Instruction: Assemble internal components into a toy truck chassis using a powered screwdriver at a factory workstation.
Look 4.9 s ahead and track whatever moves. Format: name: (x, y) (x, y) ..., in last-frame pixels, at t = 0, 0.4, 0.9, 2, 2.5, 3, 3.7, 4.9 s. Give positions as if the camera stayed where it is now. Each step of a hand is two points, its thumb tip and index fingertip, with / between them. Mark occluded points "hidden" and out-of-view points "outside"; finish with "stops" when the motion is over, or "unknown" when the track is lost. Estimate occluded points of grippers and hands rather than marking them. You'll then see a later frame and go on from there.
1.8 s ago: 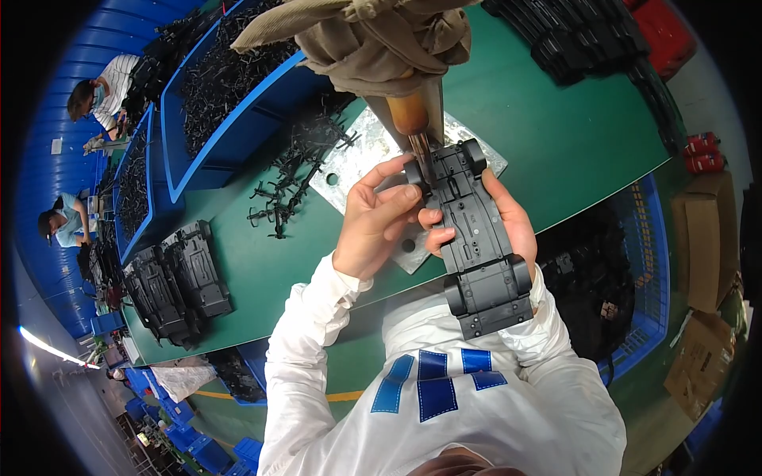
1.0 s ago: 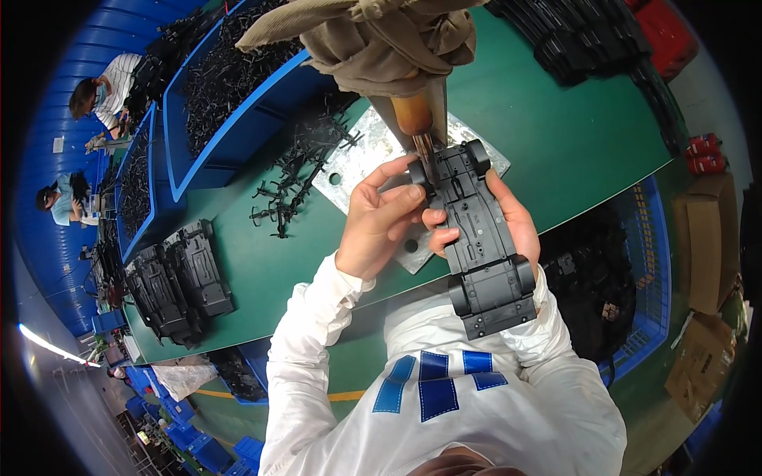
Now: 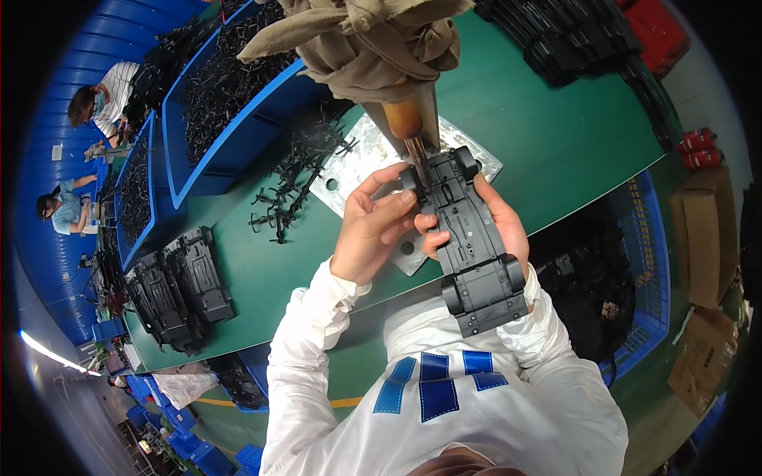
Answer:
black toy truck chassis: (468, 237) (461, 238) (459, 240) (451, 239) (437, 243) stops
left hand: (407, 197)/(407, 167) (402, 193)/(403, 169) (398, 202)/(398, 177) (393, 201)/(392, 174) (382, 200)/(381, 175) stops
right hand: (476, 175)/(430, 176) (470, 177)/(424, 179) (469, 182)/(419, 188) (466, 186)/(439, 190) (451, 190)/(425, 195) stops

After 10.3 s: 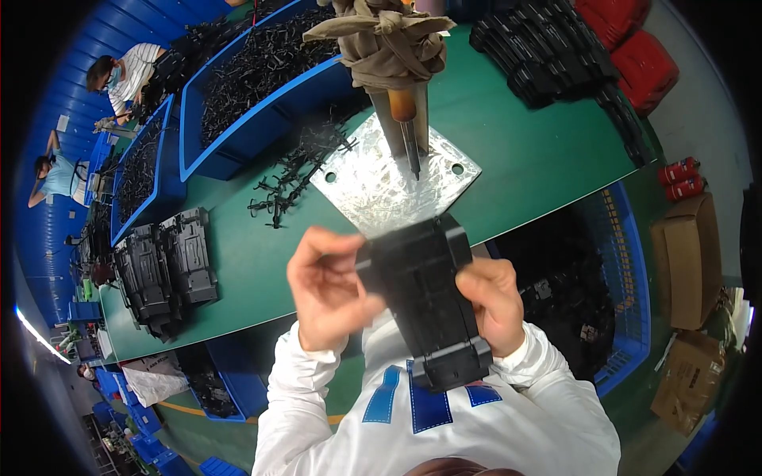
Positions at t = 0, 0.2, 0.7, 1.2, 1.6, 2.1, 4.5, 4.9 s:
black toy truck chassis: (429, 303) (424, 371) (425, 417) (483, 404) (462, 406) (493, 402) (318, 381) (357, 299)
left hand: (379, 302)/(349, 238) (382, 414)/(325, 354) (391, 446)/(333, 413) (405, 453)/(372, 421) (388, 451)/(369, 414) (408, 451)/(376, 422) (284, 406)/(218, 343) (302, 291)/(282, 244)
right hand: (457, 282)/(431, 277) (465, 365)/(446, 353) (471, 404)/(459, 396) (519, 392)/(494, 389) (514, 392)/(487, 385) (529, 394)/(500, 392) (354, 374)/(328, 353) (367, 262)/(349, 275)

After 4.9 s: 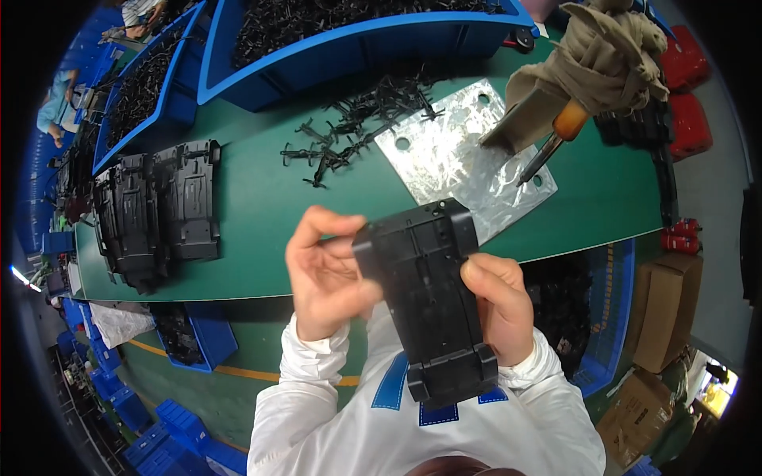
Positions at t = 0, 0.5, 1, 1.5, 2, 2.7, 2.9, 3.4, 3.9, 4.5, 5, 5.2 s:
black toy truck chassis: (432, 302) (446, 312) (490, 320) (507, 324) (506, 326) (265, 233) (128, 202) (130, 217) stops
black toy truck chassis: (664, 188) (664, 188) (664, 188) (664, 188) (664, 188) (664, 188) (664, 188) (664, 188) (659, 160) (622, 190) (610, 177) (616, 181)
left hand: (373, 287)/(348, 218) (396, 284)/(374, 223) (452, 312)/(439, 244) (476, 315)/(466, 249) (479, 311)/(462, 246) (251, 240)/(251, 215) (135, 209)/(122, 216) (102, 206)/(91, 209) (193, 256)/(180, 249) (237, 229)/(239, 224) (342, 182)/(334, 165) (344, 164)/(336, 147)
right hand: (468, 270)/(440, 278) (482, 270)/(453, 277) (528, 282)/(500, 290) (540, 295)/(517, 285) (538, 297)/(516, 285) (503, 275)/(485, 254) (504, 270)/(487, 258) (563, 235)/(549, 221) (647, 154)/(673, 151) (611, 197)/(633, 172) (609, 178)/(632, 159) (619, 195)/(643, 168)

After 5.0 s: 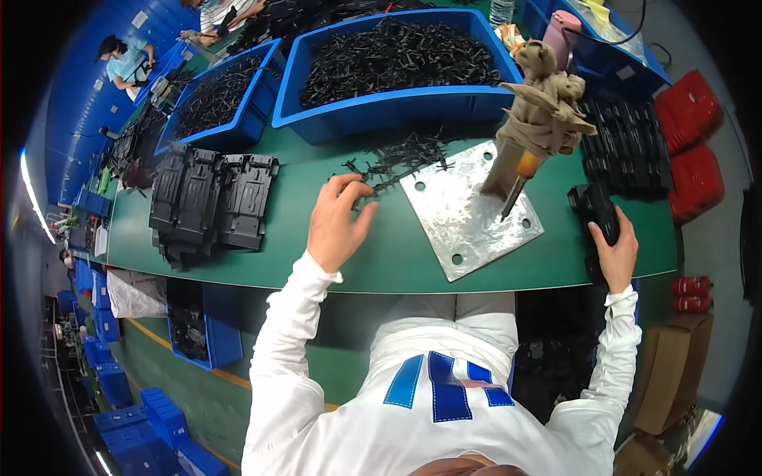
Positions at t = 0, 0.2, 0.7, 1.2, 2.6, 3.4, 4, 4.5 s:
black toy truck chassis: (599, 224) (602, 225) (547, 309) (500, 316) (460, 304) (467, 309) (469, 319) (469, 324)
small black plastic axle part: hidden hidden (391, 229) (395, 243) (444, 288) (449, 297) hidden hidden
left hand: (371, 206)/(367, 192) (375, 196)/(371, 181) (378, 222)/(374, 218) (382, 242)/(387, 229) (422, 292)/(438, 283) (425, 301)/(446, 289) (428, 319)/(456, 305) (429, 329)/(459, 315)
right hand: (596, 224)/(620, 206) (603, 236)/(627, 212) (582, 301)/(536, 288) (501, 317)/(495, 296) (446, 319)/(461, 270) (448, 319)/(461, 282) (463, 307)/(471, 293) (469, 314)/(472, 296)

